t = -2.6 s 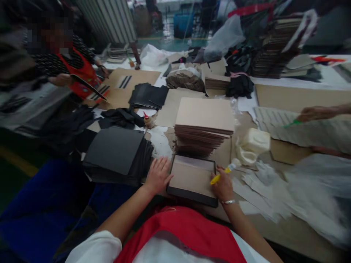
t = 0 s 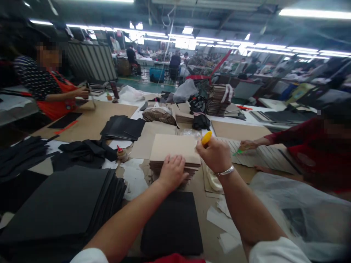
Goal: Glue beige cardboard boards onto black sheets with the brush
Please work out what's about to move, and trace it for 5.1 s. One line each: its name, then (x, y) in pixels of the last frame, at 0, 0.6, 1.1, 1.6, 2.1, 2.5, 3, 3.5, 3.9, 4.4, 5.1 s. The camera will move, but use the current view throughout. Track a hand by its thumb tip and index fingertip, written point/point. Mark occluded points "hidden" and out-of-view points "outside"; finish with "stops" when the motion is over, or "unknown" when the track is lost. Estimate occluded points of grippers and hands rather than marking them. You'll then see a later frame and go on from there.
yellow-handled glue brush: (205, 140) (220, 141) (169, 130) (205, 139) (235, 177) (205, 169) (207, 180) (217, 231) (200, 216) (198, 214) (199, 211)
beige cardboard board: (175, 148) (175, 148) (175, 148) (175, 148) (177, 150) (173, 139) (164, 156) (180, 221) (170, 216) (168, 216) (170, 214)
left hand: (187, 173)/(185, 158) (178, 172)/(179, 159) (181, 175)/(179, 158) (182, 168)/(180, 160) (181, 167)/(176, 158) (172, 151)/(172, 149) (161, 181)/(155, 166) (154, 226)/(152, 228) (148, 219)/(147, 223) stops
right hand: (197, 139)/(202, 143) (217, 136)/(211, 139) (166, 127)/(168, 132) (200, 138)/(200, 137) (228, 176)/(225, 166) (201, 169)/(198, 164) (194, 179)/(198, 176) (209, 230)/(208, 227) (195, 219)/(193, 216) stops

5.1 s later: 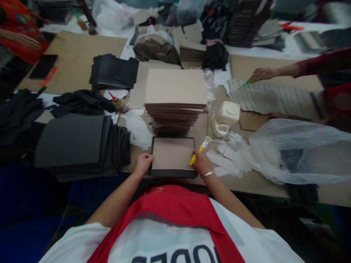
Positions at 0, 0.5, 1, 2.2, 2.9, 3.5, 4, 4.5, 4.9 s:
yellow-handled glue brush: (200, 151) (197, 152) (197, 151) (174, 140) (222, 161) (220, 164) (220, 153) (229, 151) (206, 152)
white paper strip: hidden hidden hidden hidden (217, 159) (215, 159) (208, 153) (218, 155) (186, 154)
left hand: (153, 156)/(152, 160) (151, 156)/(149, 161) (152, 155)/(150, 160) (169, 163)/(168, 152) (170, 163)/(168, 153) (171, 162)/(170, 150) (202, 153)/(207, 144) (217, 156)/(220, 146) (178, 148)/(174, 149)
right hand: (195, 158)/(193, 154) (193, 159)/(191, 154) (193, 158)/(191, 154) (172, 137)/(172, 140) (218, 160)/(218, 156) (216, 164)/(216, 160) (211, 156)/(212, 151) (220, 155)/(222, 149) (198, 158)/(200, 152)

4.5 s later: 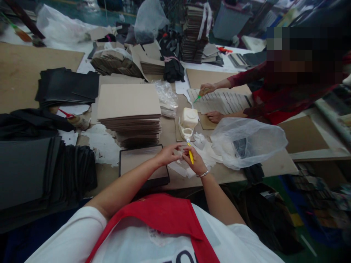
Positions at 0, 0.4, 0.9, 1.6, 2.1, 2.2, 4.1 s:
yellow-handled glue brush: (190, 150) (171, 155) (163, 143) (165, 143) (159, 151) (159, 151) hidden
white paper strip: (181, 156) (152, 162) (139, 152) (140, 151) (140, 152) (136, 151) hidden
black sheet: (19, 171) (19, 171) (19, 171) (19, 171) (19, 171) (19, 171) (146, 168)
left hand: (181, 158)/(182, 147) (142, 157)/(140, 159) (125, 154)/(124, 158) (124, 153)/(121, 154) (138, 168)/(131, 154) (125, 171)/(117, 157) (119, 177)/(120, 178)
right hand: (183, 156)/(184, 150) (165, 163)/(167, 157) (155, 147)/(159, 142) (157, 147)/(161, 141) (157, 160)/(152, 153) (157, 158)/(153, 152) unknown

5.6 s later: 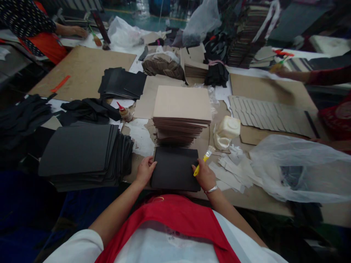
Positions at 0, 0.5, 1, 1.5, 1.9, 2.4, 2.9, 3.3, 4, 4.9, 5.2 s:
yellow-handled glue brush: (203, 162) (178, 163) (177, 151) (209, 184) (242, 125) (179, 79) (212, 105) (248, 133) (236, 121) (207, 176) (206, 174)
beige cardboard board: (183, 102) (183, 102) (183, 102) (183, 102) (183, 102) (183, 102) (183, 102) (183, 103) (184, 63) (177, 167) (176, 166)
left hand: (155, 162)/(154, 159) (184, 193)/(184, 180) (183, 194)/(184, 180) (183, 192)/(185, 182) (193, 159)/(197, 149) (199, 134)/(194, 114) (197, 132)/(197, 115) (192, 122)/(190, 115) (174, 112)/(166, 103) (156, 165)/(155, 169) (156, 164)/(156, 168)
right hand: (194, 165)/(197, 161) (176, 161)/(174, 162) (175, 148)/(175, 150) (207, 178)/(205, 182) (243, 120)/(233, 121) (176, 74)/(176, 82) unknown

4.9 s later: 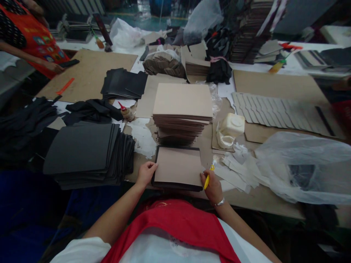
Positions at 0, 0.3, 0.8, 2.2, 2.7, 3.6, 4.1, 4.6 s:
yellow-handled glue brush: (210, 175) (209, 173) (206, 172) (207, 168) (196, 156) (175, 151) (207, 156) (216, 174)
left hand: (157, 164)/(157, 167) (158, 162)/(157, 166) (159, 163)/(157, 167) (157, 163)/(155, 159) (177, 163)/(179, 159) (171, 174)/(172, 166) (172, 175)/(172, 166) (174, 174)/(172, 167)
right hand: (202, 174)/(203, 173) (201, 174)/(202, 172) (200, 173)/(201, 171) (198, 172)/(205, 169) (191, 162)/(188, 157) (173, 148)/(173, 151) (205, 152)/(204, 156) (211, 175)/(211, 171)

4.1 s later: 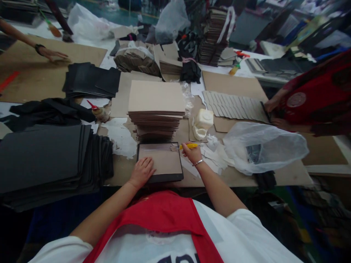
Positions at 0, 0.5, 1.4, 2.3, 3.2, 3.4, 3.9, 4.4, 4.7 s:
yellow-handled glue brush: (184, 147) (194, 162) (207, 166) (158, 149) (182, 158) (186, 150) (182, 141) stops
white paper strip: (189, 167) (187, 163) (195, 171) (159, 160) (164, 165) (163, 154) (158, 146) stops
left hand: (154, 169)/(155, 161) (156, 168)/(154, 162) (187, 170)/(189, 170) (156, 169)/(154, 171) (159, 167)/(152, 169) (155, 157)/(153, 161) (144, 148)/(143, 154) stops
right hand: (182, 144)/(182, 147) (190, 164)/(190, 160) (199, 171)/(200, 171) (161, 153)/(158, 150) (175, 164)/(176, 161) (180, 154)/(181, 152) (174, 146)/(176, 143) stops

